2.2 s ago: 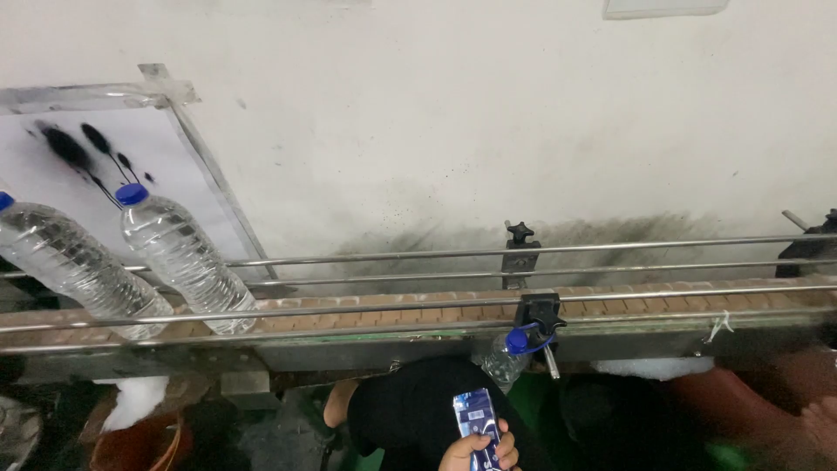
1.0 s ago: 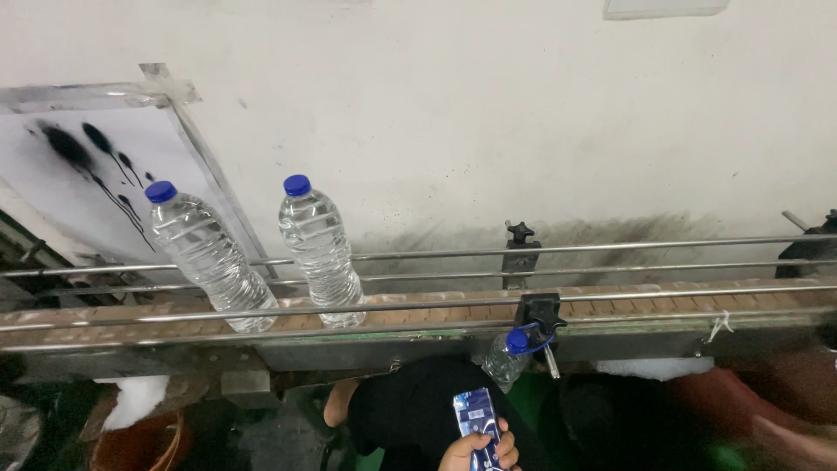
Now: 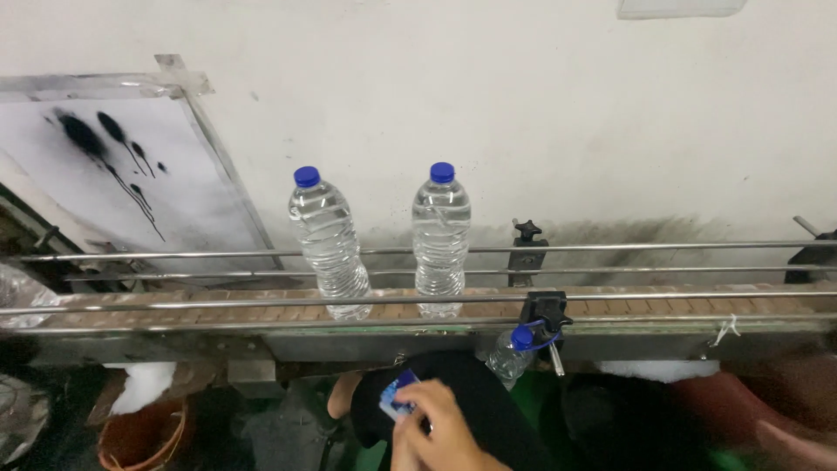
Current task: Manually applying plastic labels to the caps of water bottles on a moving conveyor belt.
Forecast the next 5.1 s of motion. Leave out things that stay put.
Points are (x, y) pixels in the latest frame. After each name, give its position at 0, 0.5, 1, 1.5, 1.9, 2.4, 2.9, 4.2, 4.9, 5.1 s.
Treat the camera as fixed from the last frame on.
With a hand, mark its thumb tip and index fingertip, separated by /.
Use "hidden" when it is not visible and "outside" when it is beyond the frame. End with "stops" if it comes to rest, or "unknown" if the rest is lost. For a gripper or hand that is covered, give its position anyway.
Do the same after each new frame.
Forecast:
stack of blue plastic labels: (403, 399) (386, 421) (376, 422) (394, 427) (390, 430) (389, 430) (378, 429) (381, 427) (389, 430) (388, 430)
blue plastic sleeve label: hidden hidden (407, 423) (608, 157) (556, 195) (610, 229) (679, 222) hidden hidden hidden
blue plastic sleeve label: hidden hidden hidden hidden hidden hidden hidden (391, 417) (408, 186) (370, 168)
left hand: (395, 409)/(405, 392) (394, 399)/(386, 395) (392, 406)/(380, 399) (398, 404)/(400, 397) (392, 410)/(396, 402) (390, 411)/(394, 404) (383, 404)/(387, 398) (391, 408)/(396, 400) stops
right hand: (406, 419)/(394, 398) (407, 414)/(408, 406) (420, 394)/(409, 394) (564, 187)/(570, 170) (535, 219)/(578, 153) (568, 251)/(661, 213) (383, 432)/(383, 384) (401, 398)/(394, 396) (416, 216)/(421, 195) (381, 189)/(386, 173)

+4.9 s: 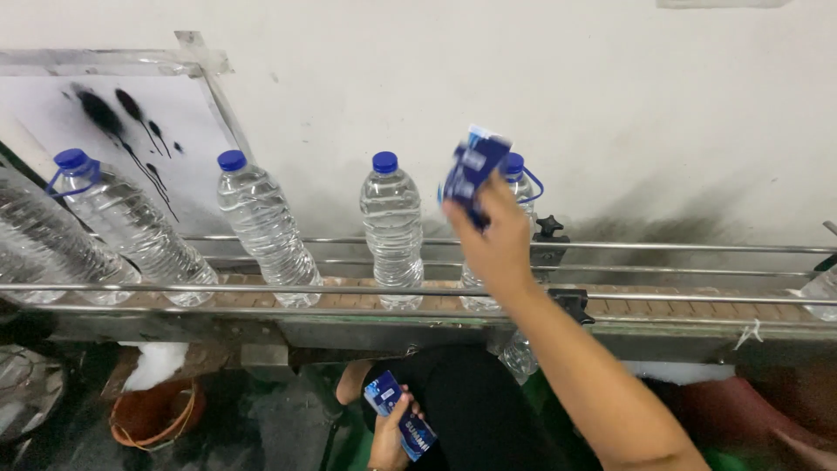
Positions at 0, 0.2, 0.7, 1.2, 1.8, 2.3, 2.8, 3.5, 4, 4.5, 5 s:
stack of blue plastic labels: (400, 415) (400, 415) (398, 414) (398, 414) (395, 408) (389, 410) (393, 401) (395, 268) (441, 391) (445, 397) (472, 411)
blue plastic sleeve label: (473, 175) (414, 153) (454, 194) (548, 223) outside outside outside outside outside outside hidden
blue plastic sleeve label: hidden hidden hidden hidden hidden (424, 391) (425, 385) (550, 194) (607, 220) outside outside
blue plastic sleeve label: hidden hidden hidden hidden hidden hidden hidden hidden hidden (472, 390) (540, 171)
left hand: (408, 389)/(405, 386) (411, 391)/(407, 386) (408, 389)/(406, 385) (408, 391)/(406, 386) (403, 387)/(389, 373) (411, 389)/(398, 388) (409, 384)/(393, 379) (415, 279)/(396, 258) (463, 378)/(445, 374) (468, 380)/(459, 373) (485, 400)/(486, 393)
right hand: (445, 204)/(450, 183) (408, 174)/(413, 158) (453, 213)/(514, 137) (518, 237)/(593, 188) (413, 413)/(414, 388) (426, 395)/(422, 383) (436, 391)/(430, 385) (530, 209)/(544, 149) (573, 240)/(649, 181) (472, 387)/(474, 394) (526, 178)/(520, 175)

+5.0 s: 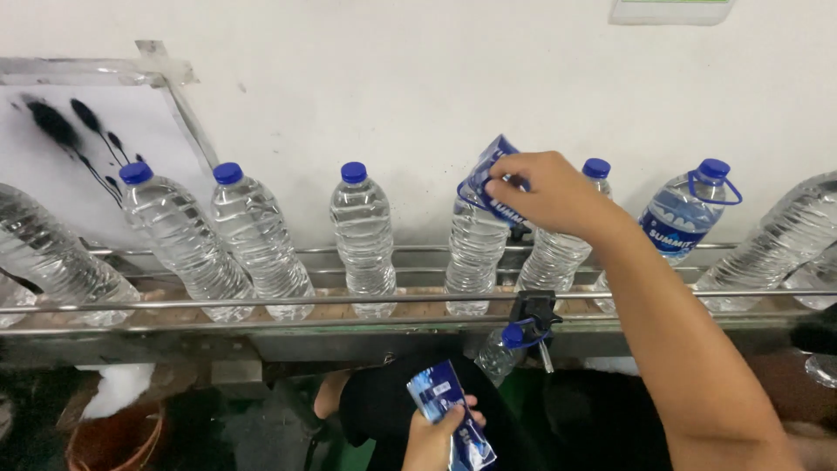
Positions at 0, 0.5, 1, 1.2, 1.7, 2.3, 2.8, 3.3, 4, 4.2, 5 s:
stack of blue plastic labels: (450, 415) (452, 412) (447, 420) (448, 419) (438, 391) (454, 405) (444, 403) (426, 405) (436, 411) (441, 415) (428, 425)
blue plastic sleeve label: (493, 181) (559, 170) (615, 189) (630, 213) (733, 211) (733, 211) (733, 211) (733, 211) hidden hidden hidden
blue plastic sleeve label: hidden hidden hidden hidden (472, 376) (541, 175) (591, 224) (746, 224) stops
blue plastic sleeve label: hidden hidden hidden hidden hidden hidden hidden (468, 330) (521, 211) (536, 226) (656, 231)
left hand: (462, 403)/(463, 396) (459, 402)/(446, 406) (465, 405)/(452, 404) (466, 406)/(449, 406) (461, 369)/(454, 355) (471, 391)/(446, 393) (455, 376)/(443, 375) (436, 374)/(437, 377) (454, 395)/(441, 396) (460, 400)/(437, 401) (434, 396)/(439, 395)
right hand: (492, 185)/(487, 183) (548, 172)/(549, 178) (585, 209)/(636, 143) (587, 234)/(668, 190) (471, 382)/(462, 380) (521, 198)/(536, 164) (555, 243)/(639, 199) (461, 361)/(462, 354) (497, 233)/(557, 175) (511, 255)/(562, 191) (421, 310)/(430, 314)

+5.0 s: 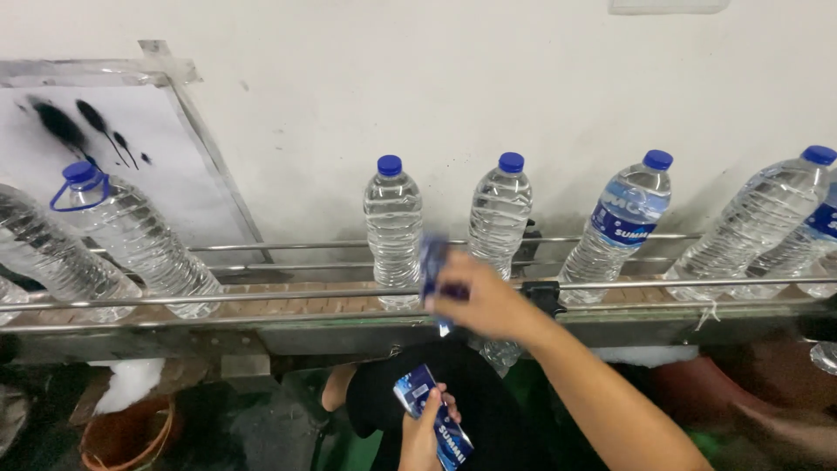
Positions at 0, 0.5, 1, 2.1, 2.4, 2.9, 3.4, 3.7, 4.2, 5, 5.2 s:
stack of blue plastic labels: (433, 415) (433, 421) (432, 422) (403, 432) (403, 431) (405, 431) (398, 415) (404, 415) (397, 427) (401, 426) (405, 418)
blue plastic sleeve label: (438, 277) (436, 190) (522, 220) (671, 216) (671, 216) (671, 216) (671, 216) (671, 216) hidden hidden hidden
blue plastic sleeve label: hidden hidden hidden hidden hidden (400, 346) (405, 191) (454, 218) (609, 215) stops
blue plastic sleeve label: hidden hidden hidden hidden hidden hidden hidden hidden hidden (435, 168) (393, 182)
left hand: (438, 386)/(443, 386) (438, 403)/(443, 395) (437, 409)/(443, 399) (403, 408)/(414, 415) (409, 422)/(405, 401) (399, 403)/(409, 402) (410, 396)/(409, 398) (416, 400)/(410, 409) (412, 405)/(406, 389) (405, 408)/(407, 398) (411, 402)/(408, 396)
right hand: (424, 302)/(433, 305) (429, 213)/(470, 151) (489, 234)/(546, 166) (396, 415)/(400, 385) (397, 422)/(410, 412) (402, 377)/(400, 377) (401, 223)/(420, 153) (439, 245)/(489, 177) (386, 404)/(384, 364) (424, 194)/(429, 201) (384, 187)/(391, 184)

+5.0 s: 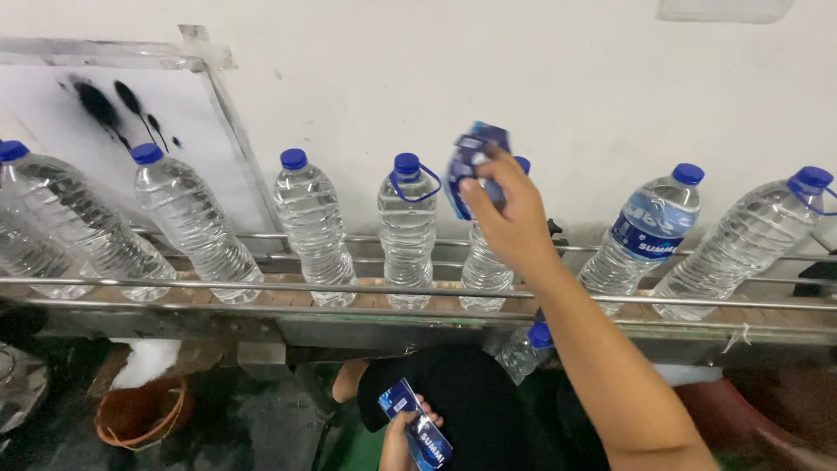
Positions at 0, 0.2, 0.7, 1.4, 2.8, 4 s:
blue plastic sleeve label: (476, 167) (430, 179) (501, 197) (576, 230) stops
blue plastic sleeve label: hidden hidden hidden hidden (525, 187) (669, 222)
left hand: (419, 406)/(421, 396) (426, 401)/(422, 395) (427, 400)/(425, 406) (426, 403)/(403, 414) (432, 405)/(425, 410) (438, 411)/(419, 421)
right hand: (463, 193)/(466, 200) (421, 184)/(427, 181) (480, 226)/(530, 146) (556, 262)/(635, 224) (502, 209)/(548, 147) (628, 228)/(719, 198)

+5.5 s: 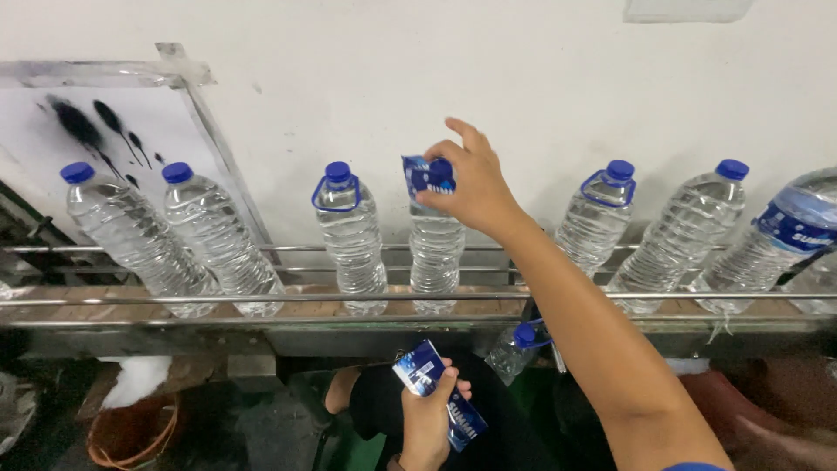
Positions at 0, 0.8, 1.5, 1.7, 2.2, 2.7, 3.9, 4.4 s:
stack of blue plastic labels: (439, 394) (433, 409) (425, 416) (433, 420) (429, 419) (429, 422) (397, 417) (395, 415)
blue plastic sleeve label: (429, 177) (620, 227) (620, 227) (620, 227) (620, 227) (620, 227) hidden hidden
blue plastic sleeve label: hidden hidden (436, 388) (483, 174) (465, 196) (541, 226) (686, 220) (686, 220)
left hand: (451, 367)/(448, 361) (449, 385)/(439, 382) (447, 392)/(443, 384) (440, 405)/(443, 397) (443, 406)/(442, 401) (446, 408)/(443, 404) (410, 402)/(410, 396) (404, 396)/(401, 403)
right hand: (417, 199)/(426, 165) (499, 335)/(513, 312) (448, 402)/(432, 402) (461, 195)/(463, 184) (456, 231)/(498, 157) (506, 252)/(571, 194) (421, 402)/(428, 413) (419, 394)/(419, 390)

